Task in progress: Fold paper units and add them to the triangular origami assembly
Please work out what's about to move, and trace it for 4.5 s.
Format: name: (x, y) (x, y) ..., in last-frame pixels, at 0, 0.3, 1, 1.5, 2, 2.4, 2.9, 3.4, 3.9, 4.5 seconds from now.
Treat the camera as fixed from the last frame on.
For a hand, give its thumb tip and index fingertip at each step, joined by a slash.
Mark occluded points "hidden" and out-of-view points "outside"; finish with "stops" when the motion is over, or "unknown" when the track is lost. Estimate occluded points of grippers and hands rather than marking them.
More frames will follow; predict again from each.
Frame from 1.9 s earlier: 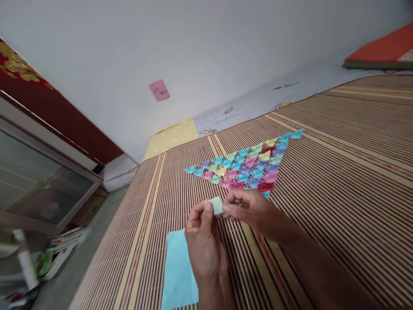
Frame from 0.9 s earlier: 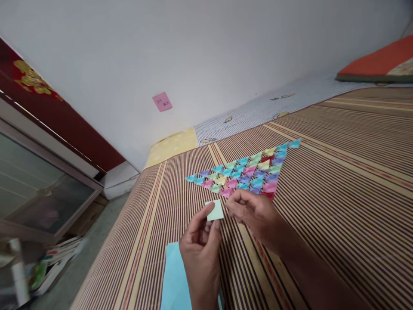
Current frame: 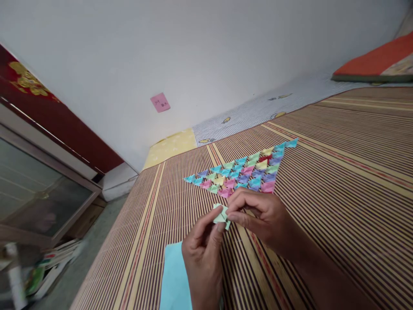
left hand: (221, 220)/(219, 210) (223, 221)/(225, 216) (218, 221)/(220, 225) (219, 219)/(221, 222) (219, 215)/(218, 222) (217, 214)/(215, 219) (218, 211)/(217, 211) (223, 214)/(226, 218) (221, 218)/(220, 216) (215, 215)/(211, 209)
right hand: (227, 213)/(231, 219) (226, 212)/(231, 220) (227, 215)/(220, 221) (225, 213)/(228, 222) (224, 210)/(230, 219) (224, 209)/(229, 218) (226, 207)/(228, 206) (226, 207)/(226, 217) (225, 220)/(231, 228) (224, 211)/(225, 219)

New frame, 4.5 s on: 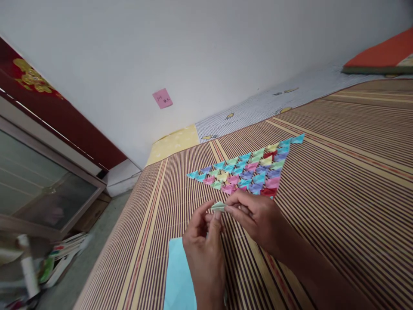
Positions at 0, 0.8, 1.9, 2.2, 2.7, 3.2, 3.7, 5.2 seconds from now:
light green folded paper unit: (219, 208) (219, 208) (219, 205) (217, 205) (220, 208) (219, 206) (225, 214) (221, 206)
left hand: (219, 210)/(214, 204) (217, 211)/(216, 214) (217, 209)/(213, 208) (218, 210)/(215, 213) (216, 210)/(219, 214) (213, 207)/(220, 214) (218, 214)/(215, 213) (209, 203)/(217, 209)
right hand: (228, 206)/(229, 213) (227, 209)/(229, 217) (227, 205)/(230, 213) (225, 208)/(229, 214) (222, 209)/(226, 218) (222, 207)/(228, 219) (225, 220)/(224, 218) (236, 201)/(232, 208)

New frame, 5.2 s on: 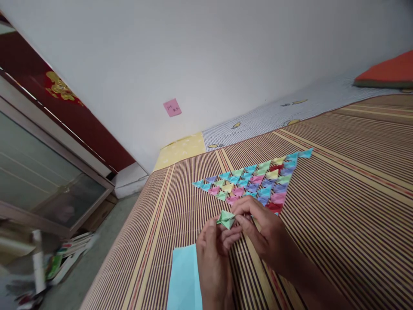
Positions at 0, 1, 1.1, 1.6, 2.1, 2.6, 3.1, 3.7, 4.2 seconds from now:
light green folded paper unit: (226, 220) (229, 221) (233, 220) (234, 227) (232, 223) (228, 221) (227, 219) (228, 223) (226, 219)
left hand: (214, 216)/(222, 221) (233, 218)/(231, 216) (230, 218)/(232, 214) (225, 219)/(229, 216) (230, 219)/(227, 214) (228, 218)/(221, 215) (229, 219)/(221, 212) (231, 224)/(223, 211) (234, 225)/(221, 209)
right hand: (241, 215)/(237, 222) (237, 221)/(234, 226) (239, 221)/(234, 224) (240, 228)/(230, 229) (235, 226)/(225, 225) (240, 226)/(229, 225) (239, 215)/(238, 224) (239, 222)/(230, 222) (230, 220)/(227, 222)

